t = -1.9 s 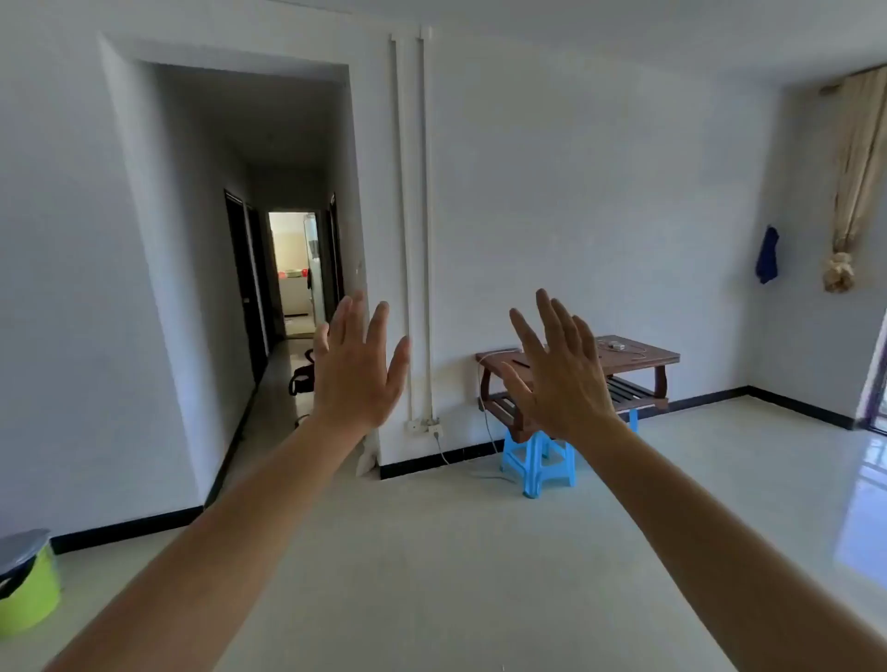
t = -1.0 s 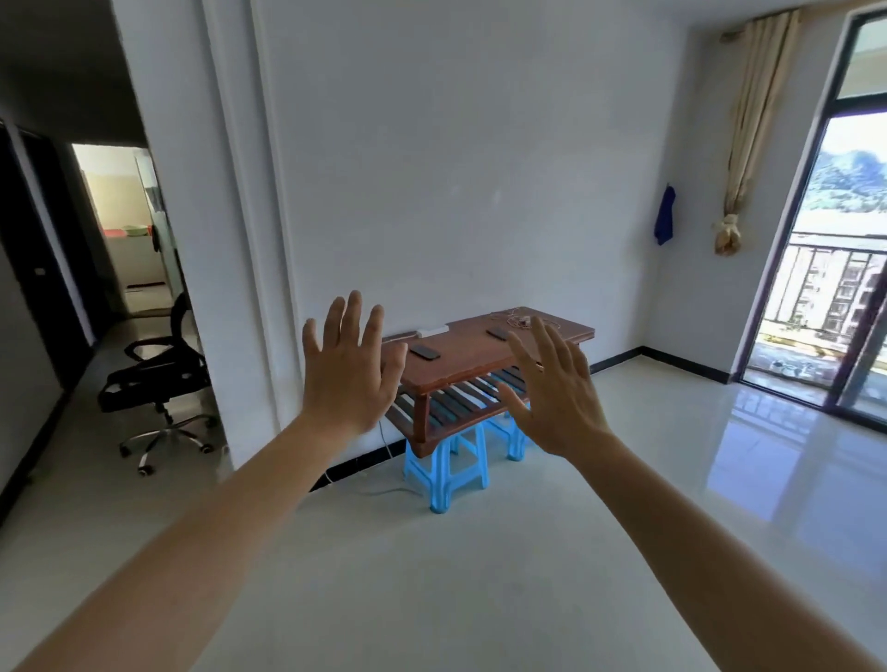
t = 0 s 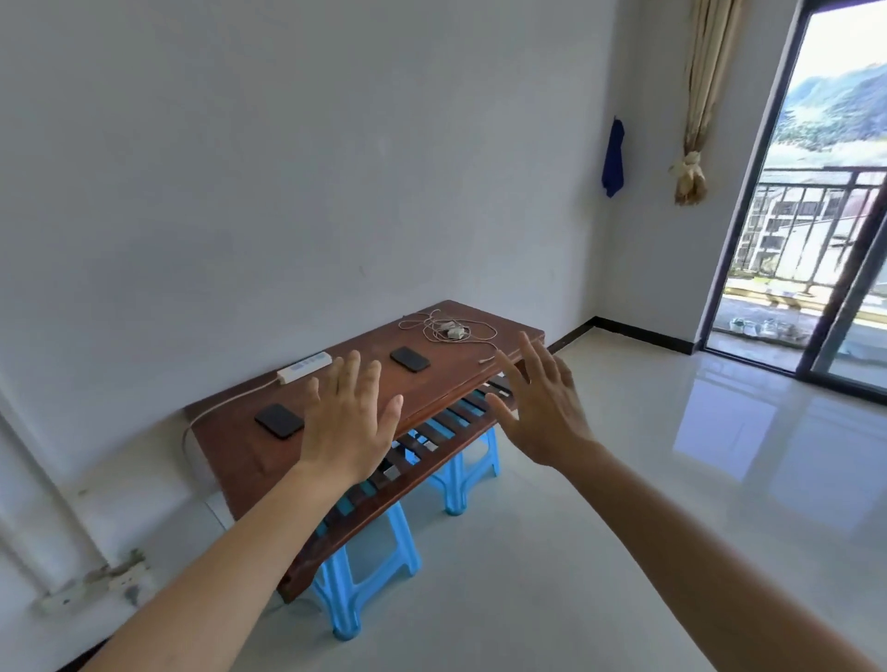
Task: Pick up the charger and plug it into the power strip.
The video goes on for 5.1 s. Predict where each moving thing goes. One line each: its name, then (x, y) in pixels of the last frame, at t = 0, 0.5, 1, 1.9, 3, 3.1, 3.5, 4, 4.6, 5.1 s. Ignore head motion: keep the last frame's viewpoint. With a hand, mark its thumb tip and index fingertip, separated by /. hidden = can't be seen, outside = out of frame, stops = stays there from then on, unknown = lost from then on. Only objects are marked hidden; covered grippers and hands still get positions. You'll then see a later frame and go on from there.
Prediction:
white charger with cable: (448, 327) (448, 327) (448, 327) (445, 330) (464, 272) (463, 267) (463, 261) (520, 271) (397, 320) (352, 326)
left hand: (396, 394)/(372, 360) (457, 318)/(442, 311) (458, 309)/(445, 305) (439, 339)/(428, 335) (474, 311)/(469, 305) (467, 311)/(469, 314) (455, 311)/(435, 301) (464, 318)/(461, 327) (361, 288)/(367, 295) (306, 354)/(314, 362)
right hand: (489, 395)/(499, 351) (497, 322)/(503, 301) (483, 310)/(483, 300) (441, 330)/(442, 326) (465, 267)/(456, 275) (464, 263)/(454, 270) (466, 260)/(453, 263) (521, 267)/(511, 270) (399, 309)/(394, 328) (353, 318)/(346, 331)

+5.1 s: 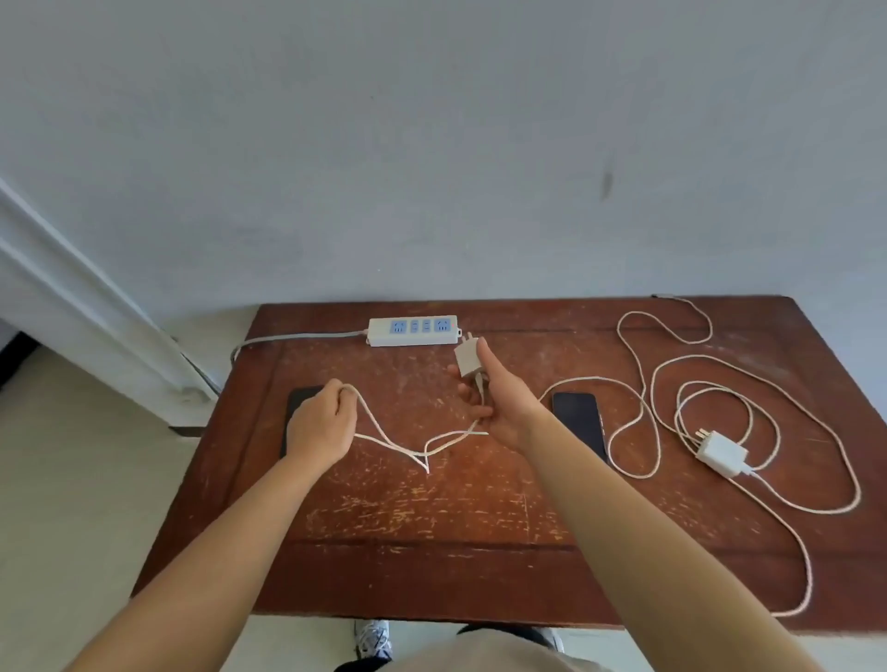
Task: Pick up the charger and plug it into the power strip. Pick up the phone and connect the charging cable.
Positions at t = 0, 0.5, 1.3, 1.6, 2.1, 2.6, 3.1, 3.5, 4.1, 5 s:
white charger with cable: (468, 358) (425, 339) (401, 331) (400, 331) (392, 317) stops
left hand: (341, 385)/(350, 406) (345, 361)/(350, 364) (361, 359)/(369, 323) (359, 363)/(367, 322) (358, 364)/(365, 322) (358, 368)/(367, 327) (384, 372)/(389, 354) (494, 417)/(505, 389) (594, 360)/(588, 337) (603, 312)/(617, 304)
right hand: (477, 343)/(458, 356) (411, 339)/(433, 338) (391, 334)/(408, 325) (394, 333)/(407, 323) (380, 313)/(397, 317) (380, 317)/(394, 315) (470, 378)/(496, 371) (592, 455)/(617, 449) (665, 376)/(670, 364) (695, 314)/(688, 305)

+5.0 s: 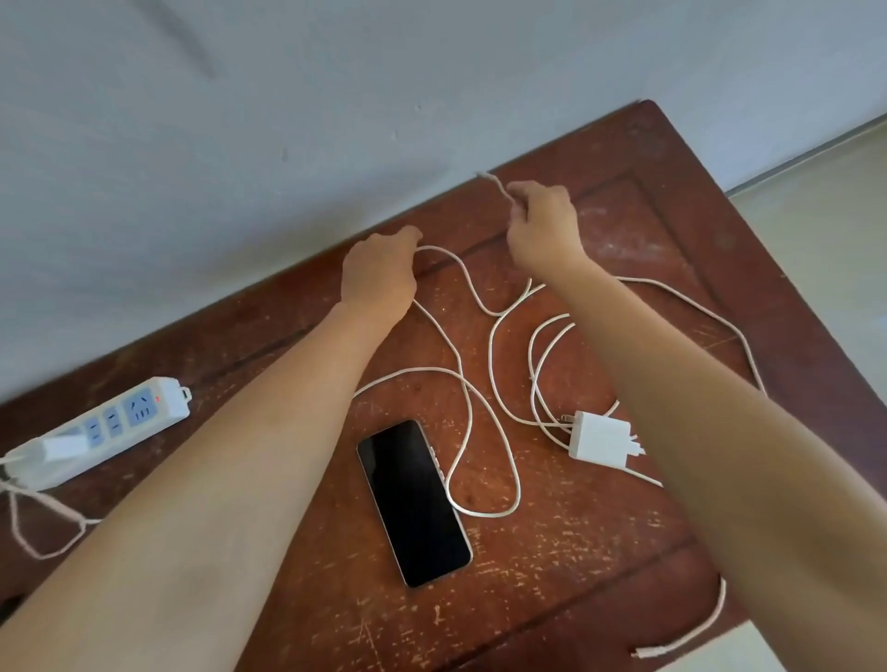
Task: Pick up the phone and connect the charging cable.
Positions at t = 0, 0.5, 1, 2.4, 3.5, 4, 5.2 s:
left hand: (390, 256)/(409, 227) (165, 445)/(168, 431) outside outside outside outside outside
right hand: (522, 208)/(511, 188) (285, 280)/(267, 307) (8, 618)/outside outside outside outside outside

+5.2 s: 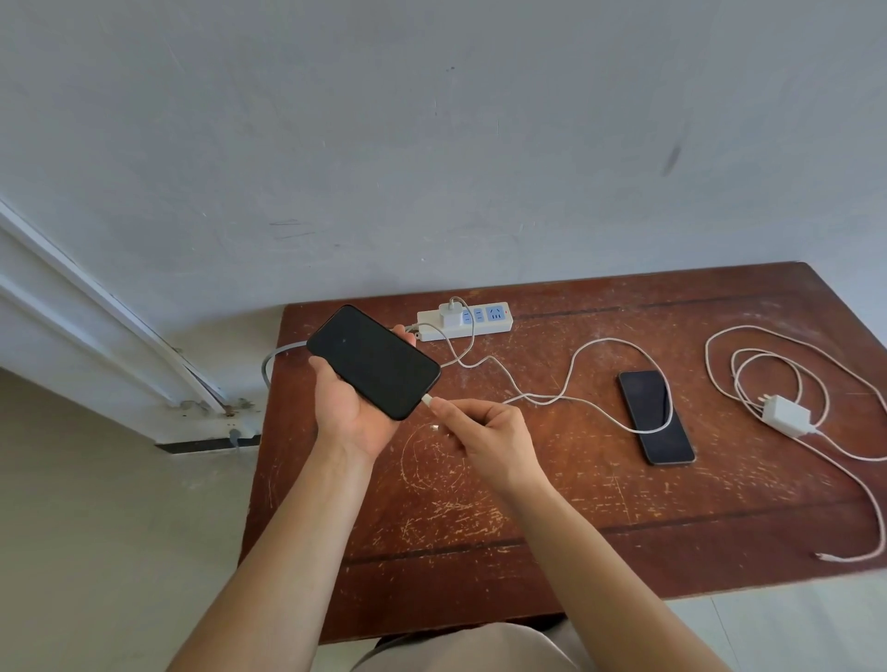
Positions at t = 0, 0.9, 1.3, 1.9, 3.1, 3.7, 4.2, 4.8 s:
black smartphone: (374, 362) (392, 362) (396, 366) (399, 368) (373, 407) (358, 407) stops
left hand: (328, 341)/(379, 322) (344, 332)/(399, 327) (344, 333)/(396, 331) (349, 331)/(404, 335) (347, 388)/(369, 391) (335, 376)/(345, 386) (330, 384)/(333, 394) (556, 385)/(540, 369)
right hand: (433, 398)/(428, 424) (444, 403)/(424, 423) (447, 409)/(429, 418) (452, 411)/(436, 416) (402, 437)/(397, 441) (381, 439)/(372, 444) (373, 433)/(371, 438) (658, 438)/(661, 428)

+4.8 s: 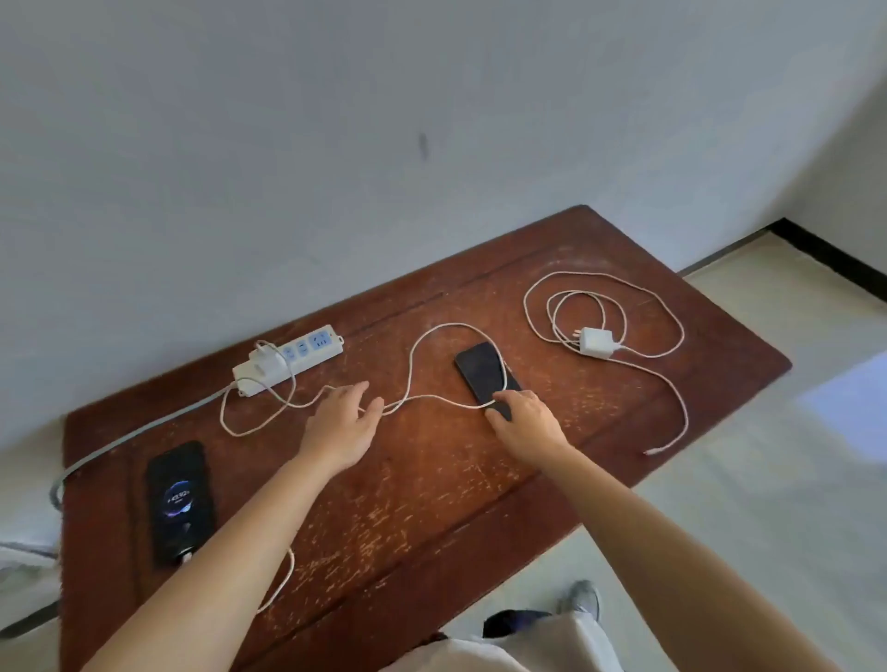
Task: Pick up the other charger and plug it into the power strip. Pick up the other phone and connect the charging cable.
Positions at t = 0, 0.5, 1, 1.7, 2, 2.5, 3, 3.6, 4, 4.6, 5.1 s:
white charger with cable: (596, 342) (596, 342) (594, 345) (544, 297) (446, 252) (345, 330) (334, 335) (319, 337) stops
left hand: (378, 397)/(366, 384) (572, 411)/(548, 386) (590, 445)/(569, 412) (448, 420)/(422, 386) (358, 398)/(324, 360) (297, 391)/(272, 354) (302, 404)/(274, 358) (302, 407)/(271, 355) (301, 412)/(272, 355) (295, 379)/(280, 361) (486, 397)/(476, 368)
right hand: (490, 409)/(496, 396) (634, 378)/(628, 364) (597, 365)/(603, 325) (542, 315)/(549, 279) (443, 270)/(456, 231) (358, 341)/(347, 315) (347, 340)/(331, 320) (325, 345)/(305, 327) (329, 345)/(309, 331) (388, 340)/(384, 300) (580, 404)/(583, 374)

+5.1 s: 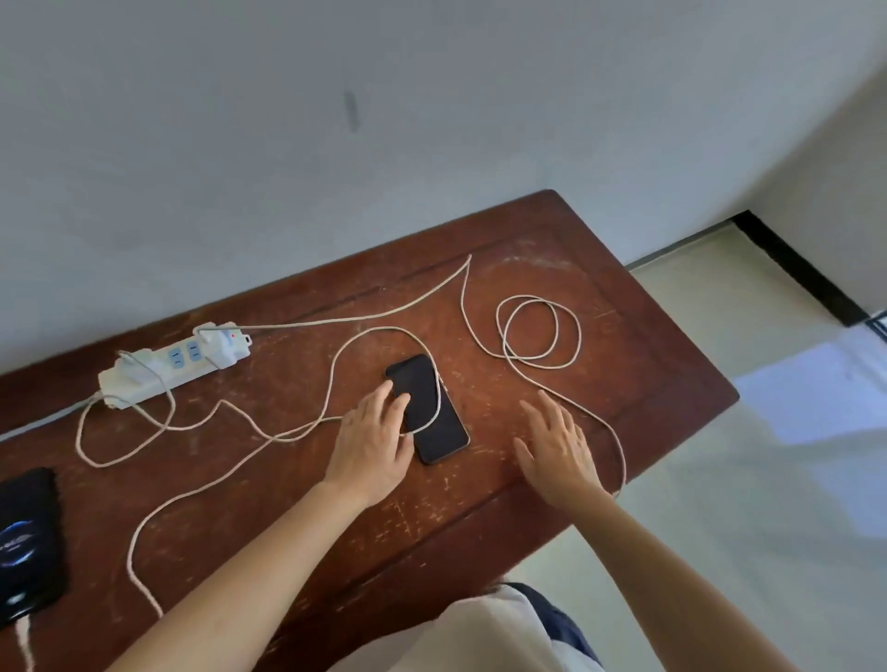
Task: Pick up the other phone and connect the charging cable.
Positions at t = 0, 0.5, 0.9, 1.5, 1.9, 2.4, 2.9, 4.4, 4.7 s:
black smartphone with silver edge: (428, 409) (428, 409) (428, 409) (428, 409) (430, 400) (439, 423) (408, 425) (327, 360) (328, 348)
left hand: (410, 432)/(403, 394) (458, 464)/(446, 454) (454, 455)/(432, 451) (493, 452)/(480, 436) (463, 415)/(397, 399) (467, 415)/(391, 388) (436, 402)/(414, 405) (274, 334)/(331, 313) (276, 317)/(333, 297)
right hand: (518, 439)/(525, 402) (532, 496)/(550, 457) (611, 481)/(621, 495) (619, 439)/(628, 414) (535, 427)/(539, 433) (545, 394)/(533, 381) (510, 333)/(493, 339) (422, 426)/(403, 432) (419, 409)/(401, 429)

